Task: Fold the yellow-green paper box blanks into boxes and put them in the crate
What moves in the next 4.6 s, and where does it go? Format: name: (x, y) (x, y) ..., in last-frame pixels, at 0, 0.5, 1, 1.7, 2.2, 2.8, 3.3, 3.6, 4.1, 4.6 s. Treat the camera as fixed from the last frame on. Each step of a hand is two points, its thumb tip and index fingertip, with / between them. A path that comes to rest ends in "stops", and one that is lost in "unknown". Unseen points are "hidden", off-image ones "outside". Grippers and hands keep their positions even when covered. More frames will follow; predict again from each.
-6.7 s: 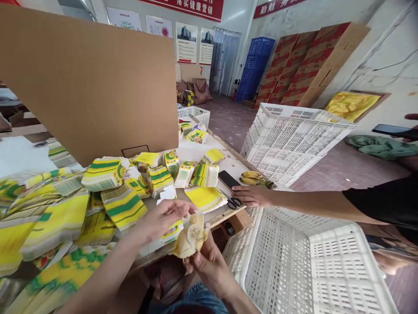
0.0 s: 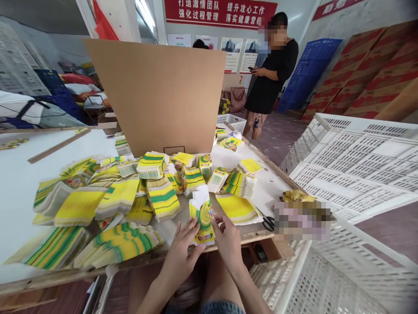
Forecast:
yellow-green paper box: (202, 218) (192, 275) (177, 301) (190, 282) (209, 293) (212, 289) (217, 281) (216, 283) (216, 286) (211, 287)
left hand: (201, 244)/(201, 224) (178, 262)/(192, 241) (172, 294)/(192, 265) (184, 279)/(179, 252) (202, 286)/(195, 262) (205, 283)/(199, 262) (210, 281)/(199, 258) unknown
right hand: (213, 220)/(212, 219) (206, 265)/(206, 256) (192, 283)/(193, 274) (200, 286)/(204, 261) (260, 275)/(258, 265) (258, 269)/(260, 262) unknown

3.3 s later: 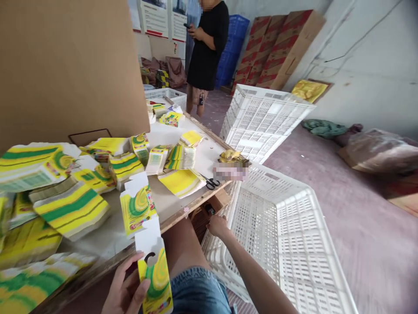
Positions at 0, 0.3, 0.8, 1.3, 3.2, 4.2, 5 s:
yellow-green paper box: (154, 274) (157, 275) (160, 277) (167, 274) (178, 284) (269, 253) (269, 253)
yellow-green paper box: hidden hidden hidden hidden hidden (154, 205) (151, 268)

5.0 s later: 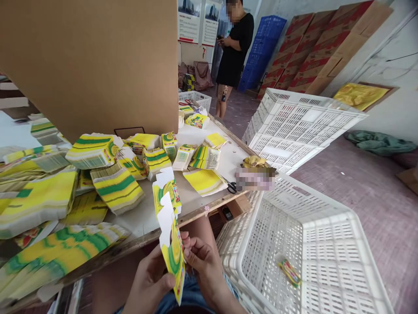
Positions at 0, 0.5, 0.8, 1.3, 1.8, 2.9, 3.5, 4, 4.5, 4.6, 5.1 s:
yellow-green paper box: (172, 253) (185, 248) (188, 265) (185, 274) (189, 278) (302, 256) stops
yellow-green paper box: hidden hidden hidden hidden hidden (166, 195) (217, 218) (193, 244) (189, 248) (188, 248) (186, 251)
left hand: (175, 272)/(180, 238) (181, 255)/(186, 245) (179, 267)/(181, 241) (181, 267)/(186, 248) (188, 266)/(190, 241) (160, 220)/(165, 213) unknown
right hand: (185, 249)/(184, 249) (189, 247)/(189, 258) (192, 257)/(189, 241) (197, 250)/(186, 250) (190, 258)/(189, 243) (200, 237)/(194, 238) (222, 223)/(211, 226) (200, 254)/(200, 243) (195, 250)/(195, 244) (194, 250)/(193, 241) (191, 254)/(189, 256)

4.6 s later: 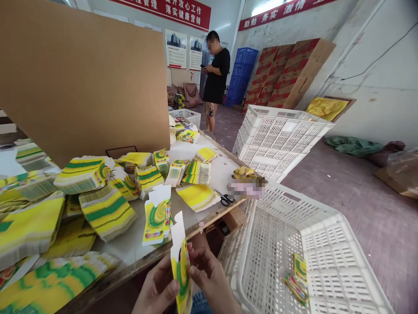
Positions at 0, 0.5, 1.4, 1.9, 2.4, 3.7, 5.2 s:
yellow-green paper box: (181, 268) (179, 273) (191, 293) (192, 293) (202, 293) (292, 309) (292, 309)
yellow-green paper box: (157, 216) (157, 216) (157, 216) (157, 216) (157, 216) (184, 282) (176, 275)
left hand: (178, 279)/(186, 250) (178, 267)/(182, 251) (186, 301)/(185, 261) (193, 286)/(195, 257) (200, 287)/(203, 259) (180, 281)/(187, 257) unknown
right hand: (188, 271)/(188, 262) (186, 276)/(185, 279) (198, 268)/(194, 269) (197, 275)/(193, 252) (211, 257)/(202, 250) (187, 282)/(183, 274) (180, 289)/(180, 267)

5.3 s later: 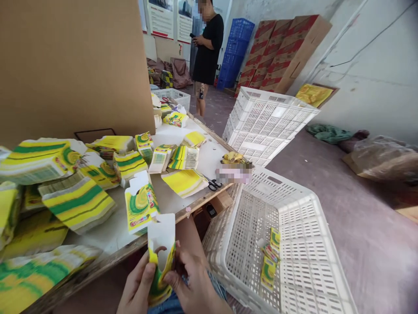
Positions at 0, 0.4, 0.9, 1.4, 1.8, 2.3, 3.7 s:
yellow-green paper box: (161, 262) (173, 259) (177, 283) (178, 274) (187, 275) (262, 265) (262, 265)
yellow-green paper box: (140, 202) (140, 202) (140, 202) (140, 202) (140, 202) (141, 202) (172, 232)
left hand: (151, 263)/(156, 250) (166, 260)/(167, 245) (166, 292)/(165, 254) (167, 278)/(169, 245) (177, 277)/(177, 245) (134, 226)/(139, 216) (152, 271)/(164, 255)
right hand: (161, 278)/(162, 259) (168, 260)/(166, 262) (175, 260)/(172, 262) (172, 263)/(171, 245) (185, 250)/(178, 244) (194, 252)/(190, 251) (206, 227)/(207, 219)

